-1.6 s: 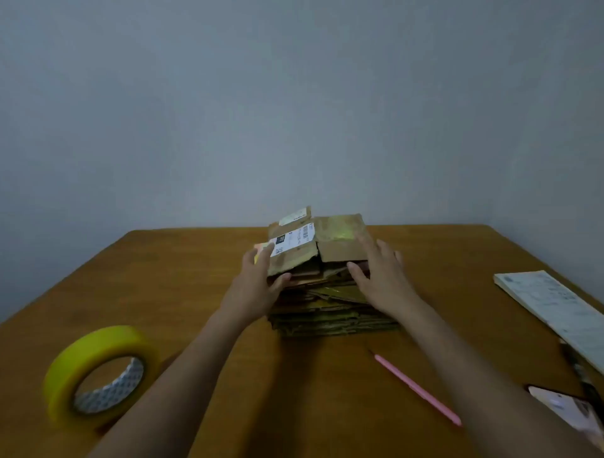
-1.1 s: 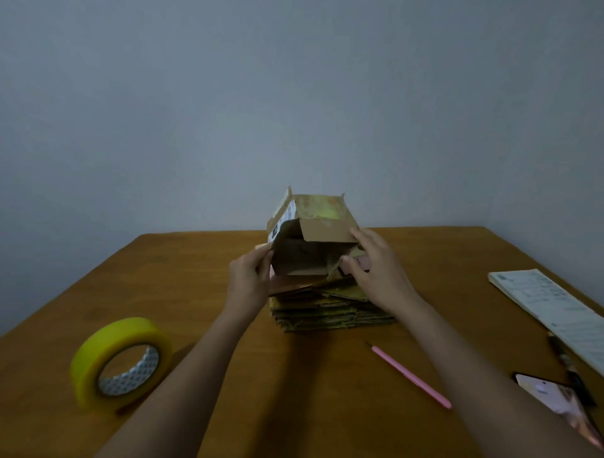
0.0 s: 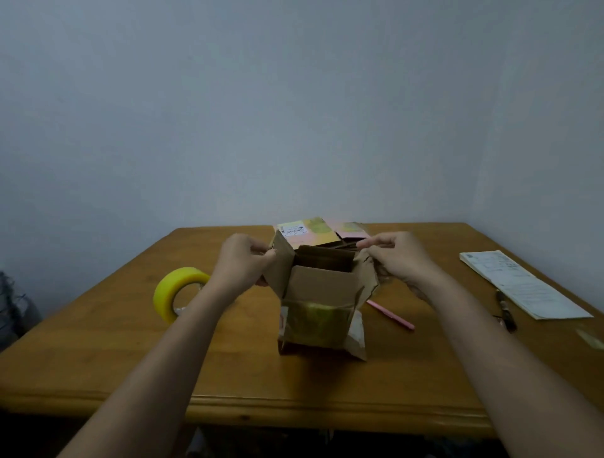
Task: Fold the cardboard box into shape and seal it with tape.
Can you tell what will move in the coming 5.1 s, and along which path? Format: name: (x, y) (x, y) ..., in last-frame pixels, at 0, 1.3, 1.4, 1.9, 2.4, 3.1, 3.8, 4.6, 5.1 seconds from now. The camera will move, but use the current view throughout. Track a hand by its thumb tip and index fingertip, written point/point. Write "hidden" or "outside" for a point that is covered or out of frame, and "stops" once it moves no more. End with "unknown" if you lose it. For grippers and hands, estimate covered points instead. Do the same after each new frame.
small brown cardboard box: (321, 297) (333, 318) (333, 321) (333, 327) (328, 330) (330, 331) (330, 328) (320, 331) (329, 319)
left hand: (274, 246)/(276, 255) (301, 284)/(303, 272) (294, 284)/(304, 273) (308, 285)/(308, 274) (304, 292)/(300, 273) (302, 293)/(307, 288) (294, 304)/(303, 293) (192, 278)/(175, 262) (178, 306)/(154, 286)
right hand: (368, 249)/(355, 248) (358, 277)/(361, 280) (356, 280)/(360, 278) (343, 289)/(348, 263) (340, 282)/(336, 271) (341, 287)/(337, 273) (344, 286)/(337, 275) (283, 267)/(276, 256) (221, 313)/(226, 294)

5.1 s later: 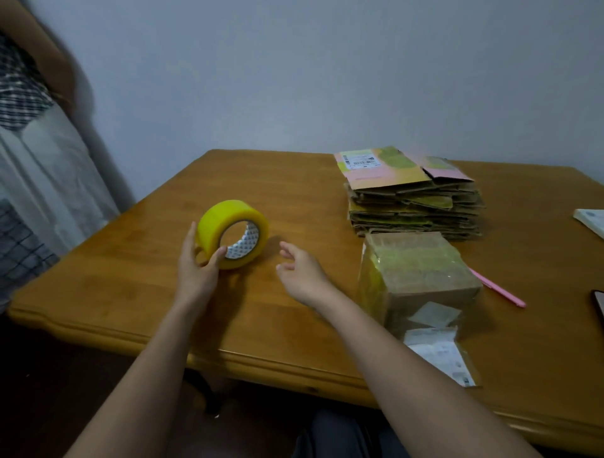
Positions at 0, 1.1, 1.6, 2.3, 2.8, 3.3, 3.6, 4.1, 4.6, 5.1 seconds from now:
yellow tape roll: (232, 234) (205, 240) (207, 238) (202, 234) (201, 234) (200, 231) (204, 212) (277, 163) (421, 187) (422, 213)
left hand: (225, 246)/(196, 221) (193, 257)/(167, 245) (193, 255)/(168, 243) (189, 254)/(162, 241) (189, 253)/(165, 242) (190, 252)/(169, 242) (189, 235)/(164, 218) (258, 199)/(230, 170) (390, 213)/(363, 178) (394, 227)/(375, 190)
right hand: (278, 262)/(282, 238) (240, 268)/(252, 253) (245, 258)/(243, 263) (250, 245)/(247, 243) (245, 262)/(252, 252) (265, 241)/(258, 244) (263, 220)/(260, 218) (364, 184)/(360, 178) (512, 231)/(503, 210) (505, 271)/(497, 257)

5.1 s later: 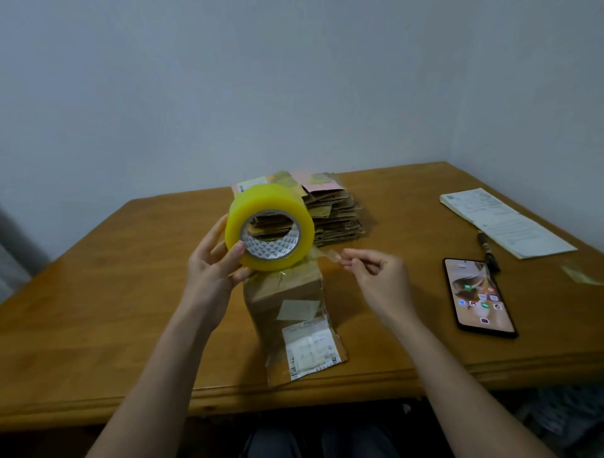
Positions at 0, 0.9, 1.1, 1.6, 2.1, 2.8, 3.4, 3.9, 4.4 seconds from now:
small brown cardboard box: (286, 302) (286, 302) (286, 302) (286, 302) (286, 302) (286, 302) (286, 302) (298, 299) (298, 290)
yellow tape roll: (270, 228) (270, 228) (269, 228) (271, 225) (267, 222) (280, 225) (280, 224) (280, 225) (251, 233)
left hand: (245, 244)/(233, 215) (245, 241)/(239, 218) (244, 239)/(238, 217) (245, 235)/(242, 214) (243, 233)/(242, 215) (253, 233)/(251, 213) (254, 231)/(253, 212) (253, 233)/(253, 214) (219, 241)/(210, 214)
right hand: (354, 260)/(343, 250) (322, 274)/(321, 263) (327, 270)/(323, 269) (345, 255)/(341, 252) (340, 240)/(346, 239) (338, 261)/(346, 263) (339, 264)/(321, 277) (295, 297)/(316, 242) (297, 291)/(311, 241)

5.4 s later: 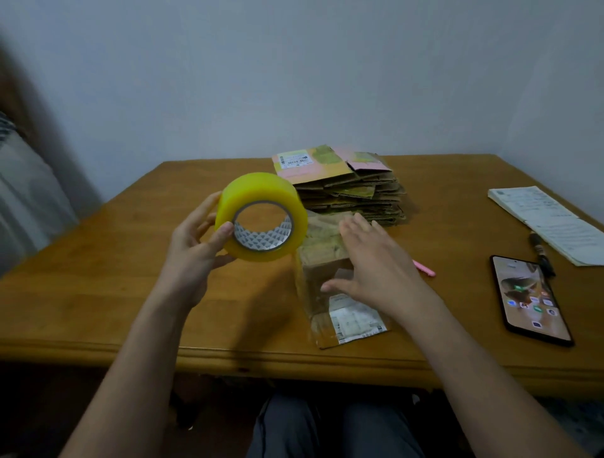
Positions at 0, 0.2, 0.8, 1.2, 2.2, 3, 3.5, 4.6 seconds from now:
small brown cardboard box: (330, 266) (332, 264) (333, 259) (329, 260) (349, 246) (345, 246) (357, 249) (357, 249)
yellow tape roll: (261, 217) (266, 217) (253, 238) (254, 263) (281, 264) (274, 289) (279, 291) (280, 292)
pink utility knife: (423, 268) (423, 268) (423, 268) (423, 268) (423, 268) (423, 268) (423, 268) (371, 211)
left hand: (233, 223)/(222, 190) (238, 223)/(227, 189) (225, 243)/(215, 211) (230, 271)/(222, 242) (313, 234)/(312, 229) (300, 240)/(297, 251) (309, 242)/(304, 253) (307, 241)/(303, 252)
right hand: (317, 281)/(337, 212) (313, 283)/(332, 214) (331, 273)/(340, 218) (321, 268)/(334, 220) (334, 244)/(330, 219) (320, 231)/(334, 229) (438, 227)/(433, 227) (381, 216)/(377, 227)

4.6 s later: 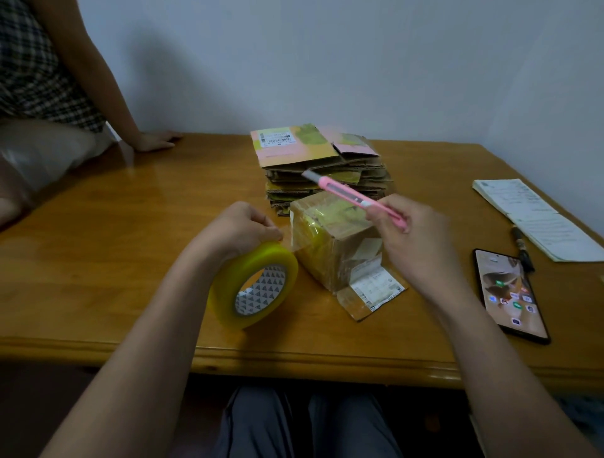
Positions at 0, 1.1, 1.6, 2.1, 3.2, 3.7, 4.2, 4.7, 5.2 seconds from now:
small brown cardboard box: (337, 242) (328, 246) (336, 235) (333, 234) (324, 235) stops
yellow tape roll: (254, 284) (251, 285) (251, 285) (249, 285) (235, 281) (246, 287) (248, 286) (245, 292) (216, 285)
pink utility knife: (357, 199) (354, 218) (349, 246) (341, 236) (353, 233) (400, 213) (412, 291) (403, 295) (403, 295)
left hand: (286, 230)/(281, 241) (283, 228)/(277, 240) (276, 224)/(276, 238) (274, 225)/(275, 240) (249, 220)/(252, 234) (269, 222)/(269, 237) (277, 224)/(276, 239) (275, 236)/(275, 246) (208, 247)/(194, 195)
right hand: (368, 206)/(363, 217) (328, 208)/(325, 203) (319, 253)/(322, 253) (312, 240)/(310, 238) (318, 242)/(325, 244) (369, 203)/(374, 202) (415, 288)/(401, 277) (288, 257)/(286, 261) (267, 248)/(270, 269)

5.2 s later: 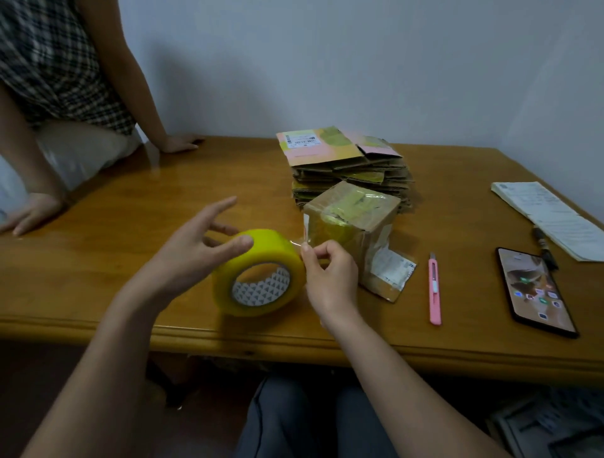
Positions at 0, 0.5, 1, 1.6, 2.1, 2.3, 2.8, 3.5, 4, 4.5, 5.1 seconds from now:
small brown cardboard box: (351, 231) (351, 231) (351, 231) (357, 234) (356, 244) (355, 244) (356, 242) (352, 244) (353, 242) (361, 230) (361, 231)
yellow tape roll: (259, 273) (200, 235) (219, 232) (214, 230) stops
left hand: (264, 233)/(239, 189) (183, 236)/(209, 197) (225, 229)/(248, 200) (301, 205)/(313, 213) (318, 206)/(324, 217) (318, 202)/(324, 216) (316, 209)/(317, 211) (316, 211)/(319, 225) (314, 210)/(324, 203) (350, 225)/(338, 216) (342, 225)/(333, 221)
right hand: (304, 240)/(306, 260) (256, 242)/(263, 266) (275, 265)/(291, 276) (402, 189)/(394, 195) (396, 212)/(390, 227) (394, 214)/(388, 229) (384, 215)/(386, 230) (382, 217)/(385, 227) (380, 216)/(383, 226) (369, 224)/(391, 212) (384, 224)/(388, 215)

